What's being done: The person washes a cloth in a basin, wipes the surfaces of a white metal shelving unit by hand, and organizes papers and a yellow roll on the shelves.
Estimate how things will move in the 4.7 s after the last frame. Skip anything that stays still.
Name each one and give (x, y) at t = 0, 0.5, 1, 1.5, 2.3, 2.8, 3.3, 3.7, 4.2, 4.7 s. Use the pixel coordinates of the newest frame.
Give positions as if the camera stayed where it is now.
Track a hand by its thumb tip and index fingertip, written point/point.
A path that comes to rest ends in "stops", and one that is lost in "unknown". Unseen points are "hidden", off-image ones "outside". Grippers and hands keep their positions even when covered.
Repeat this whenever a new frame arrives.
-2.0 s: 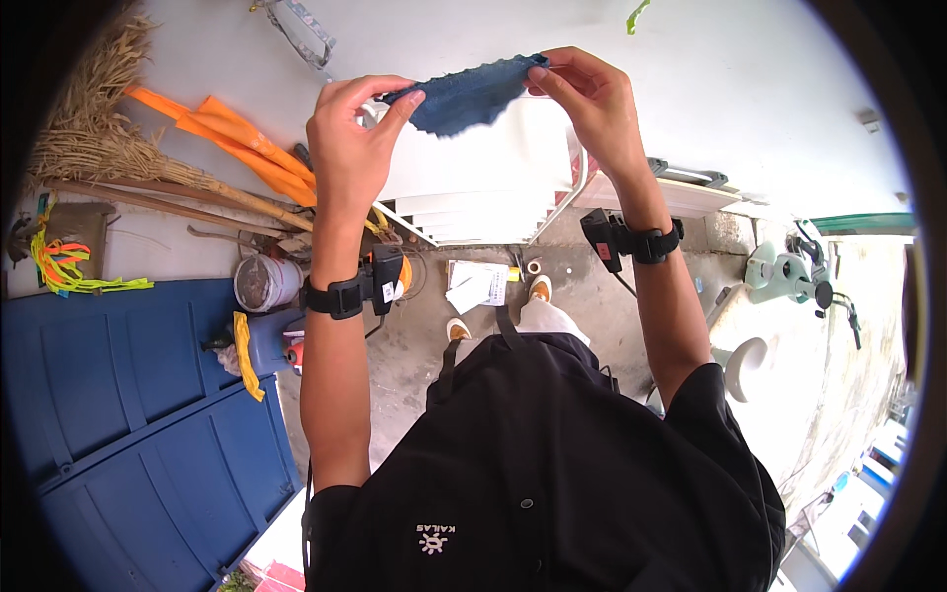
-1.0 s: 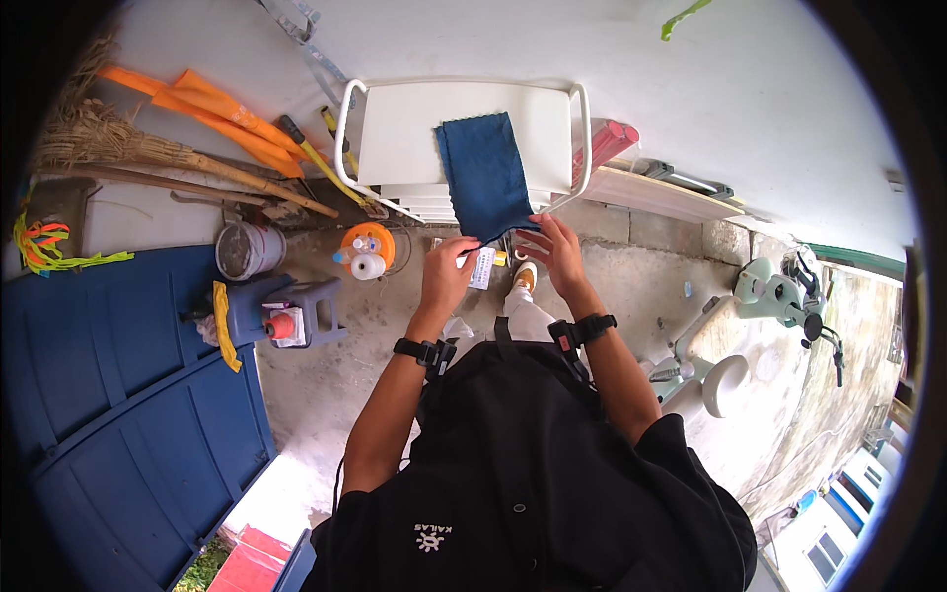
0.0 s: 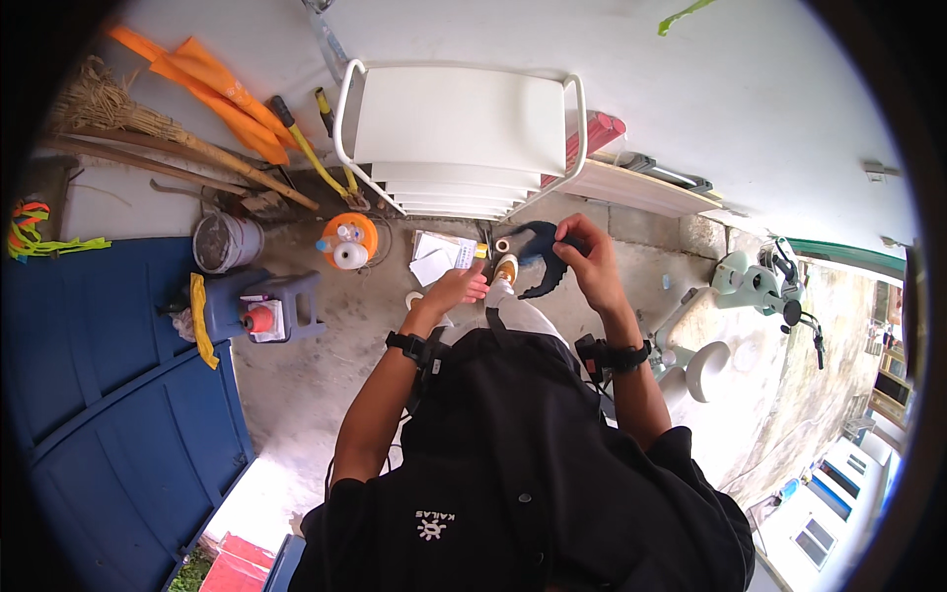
dark blue cloth: (545, 255) (444, 222) (454, 207) (458, 193) (471, 190) (463, 195) (451, 216) (485, 191) (460, 226) (452, 241)
left hand: (485, 275)/(493, 293) (445, 221)/(438, 203) (430, 206)/(423, 199) (424, 194)/(420, 180) (434, 187)/(431, 171) (429, 179)/(430, 162) (461, 251)/(434, 186) (399, 269)/(408, 246) (409, 244)/(415, 239) (449, 240)/(446, 238)
right hand: (564, 257)/(567, 249) (535, 288)/(532, 251) (516, 192)/(509, 187) (528, 181)/(534, 176) (542, 173)/(544, 158) (538, 179)/(538, 150) (460, 198)/(469, 173) (562, 122)/(561, 122) (516, 185)/(535, 194) (460, 234)/(458, 222)

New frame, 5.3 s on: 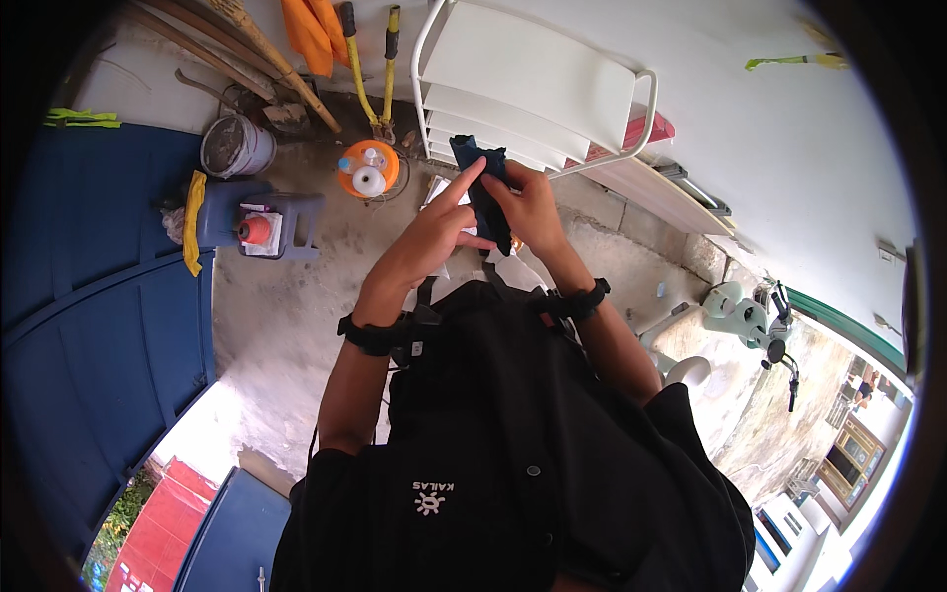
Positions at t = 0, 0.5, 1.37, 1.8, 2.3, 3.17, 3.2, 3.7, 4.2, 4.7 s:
dark blue cloth: (487, 192) (467, 206) (566, 294) (536, 288) (498, 256) (493, 263) (493, 262) (491, 256) (480, 228) (467, 203)
left hand: (477, 218)/(479, 173) (434, 228)/(446, 226) (539, 336)/(552, 327) (510, 312)/(512, 307) (485, 256)/(482, 265) (463, 286)/(459, 285) (461, 291)/(456, 287) (391, 316)/(387, 315) (384, 291)/(381, 289) (448, 206)/(446, 202)
right hand: (489, 182)/(488, 183) (521, 201)/(507, 194) (581, 293)/(573, 288) (554, 297)/(553, 296) (506, 261)/(502, 260) (492, 265)/(495, 261) (493, 265)/(496, 262) (492, 258)/(495, 256) (477, 232)/(479, 226) (469, 202)/(469, 197)

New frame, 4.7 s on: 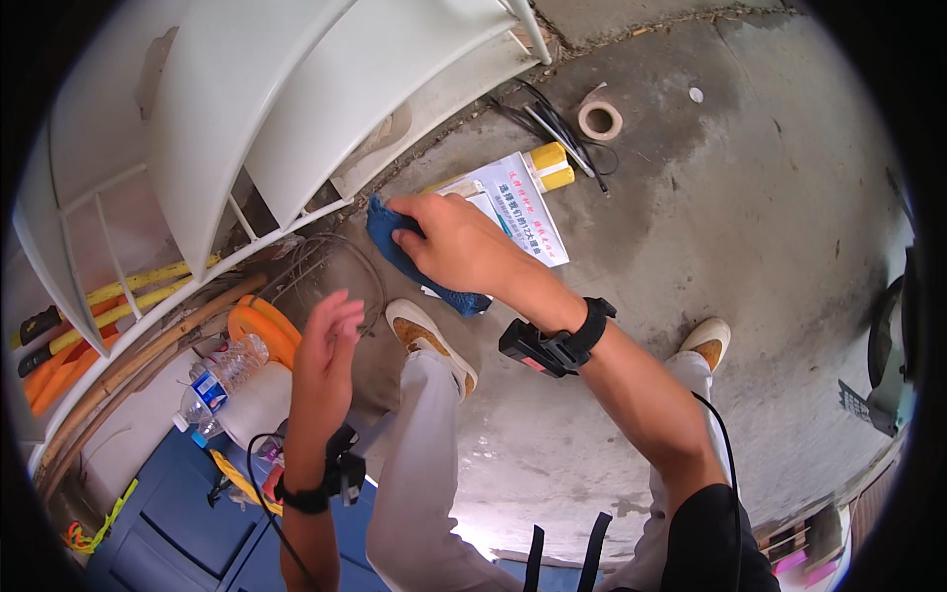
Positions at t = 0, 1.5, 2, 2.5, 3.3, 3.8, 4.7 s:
dark blue cloth: (410, 256) (347, 50) outside outside (507, 3) (489, 23) (479, 42)
left hand: (358, 341)/(359, 316) (396, 82)/(337, 49) (390, 15)/outside (424, 11)/outside (501, 64)/(460, 10) (539, 79)/(498, 21) (537, 63)/(505, 7)
right hand: (411, 249)/(400, 228) (336, 114)/(351, 50) (364, 10)/outside (398, 2)/outside (460, 71)/(479, 10) (471, 123)/(464, 70) (472, 119)/(454, 86)

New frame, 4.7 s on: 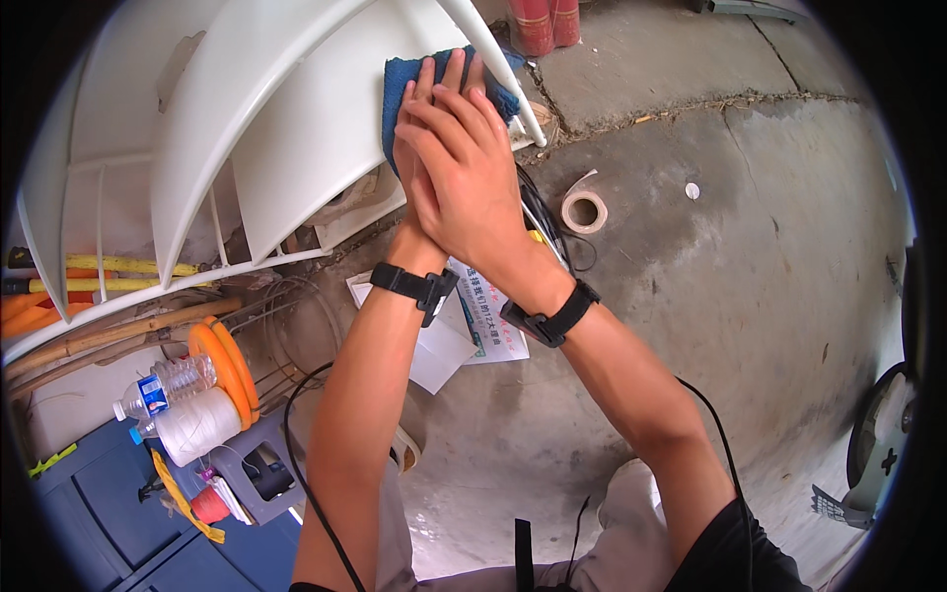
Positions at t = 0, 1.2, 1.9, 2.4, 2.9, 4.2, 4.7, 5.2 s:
dark blue cloth: (444, 98) (323, 156) (232, 237) (244, 245) (424, 307) (358, 215) (371, 87) (374, 62)
left hand: (506, 126)/(478, 62) (385, 164)/(346, 115) (283, 246)/(243, 228) (268, 281)/(248, 267) (403, 288)/(412, 272) (322, 220)/(354, 199) (273, 74)/(321, 60) (320, 94)/(311, 78)
right hand: (425, 182)/(409, 143) (328, 192)/(325, 127) (231, 283)/(222, 242) (276, 277)/(246, 258) (471, 316)/(445, 250) (603, 129)/(640, 138) (555, 28)/(528, 26) outside

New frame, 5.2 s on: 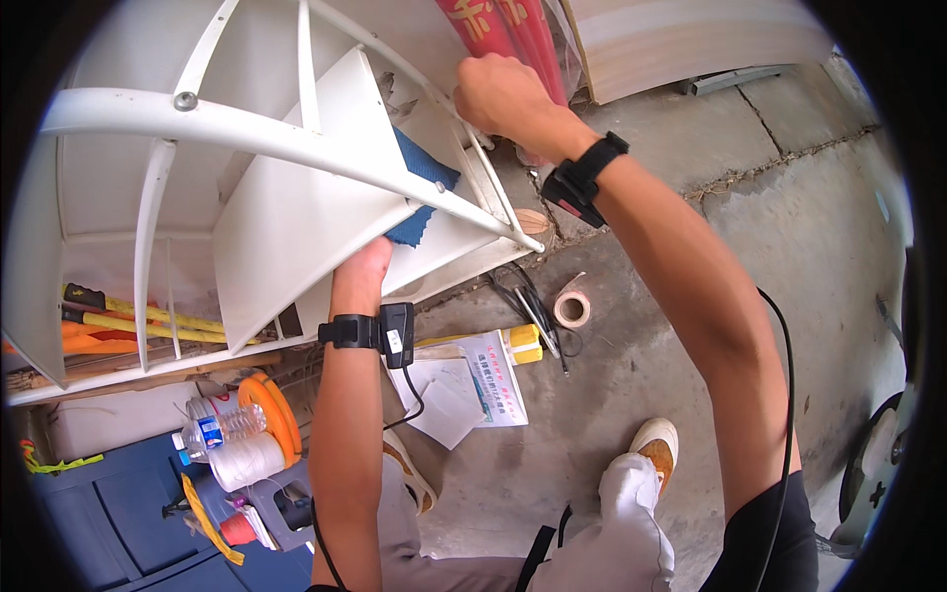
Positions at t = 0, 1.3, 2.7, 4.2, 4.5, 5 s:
dark blue cloth: (420, 185) (450, 114) (457, 128) (458, 105) (465, 121) (489, 179)
left hand: (379, 212)/(370, 193) (454, 90)/(440, 82) (462, 159)/(441, 99) (436, 129)/(454, 102) (440, 140)/(456, 109) (471, 214)/(479, 163)
right hand: (487, 104)/(488, 102) (459, 104)/(446, 81) (473, 125)/(453, 106) (483, 114)/(463, 112) (495, 120)/(474, 118) (526, 197)/(503, 178)

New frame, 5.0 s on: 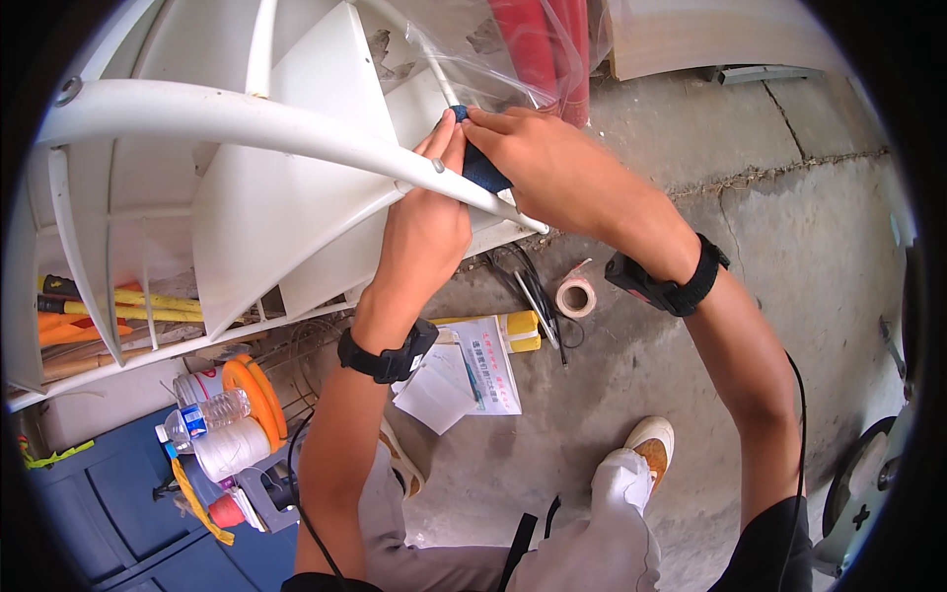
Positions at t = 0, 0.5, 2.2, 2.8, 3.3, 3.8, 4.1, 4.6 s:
dark blue cloth: (481, 157) (481, 169) (470, 133) (442, 95) (464, 88) (498, 133) (498, 152) (468, 129)
left hand: (458, 198)/(470, 137) (461, 175)/(486, 155) (478, 155)/(468, 124) (450, 97)/(437, 82) (465, 88)/(456, 72) (486, 130)/(478, 108) (495, 160)/(489, 133) (470, 141)/(460, 125)
right hand: (525, 181)/(498, 156) (488, 180)/(482, 140) (486, 159)/(481, 128) (462, 101)/(456, 74) (469, 103)/(465, 76) (519, 111)/(513, 64) (515, 134)/(496, 110) (486, 139)/(479, 113)

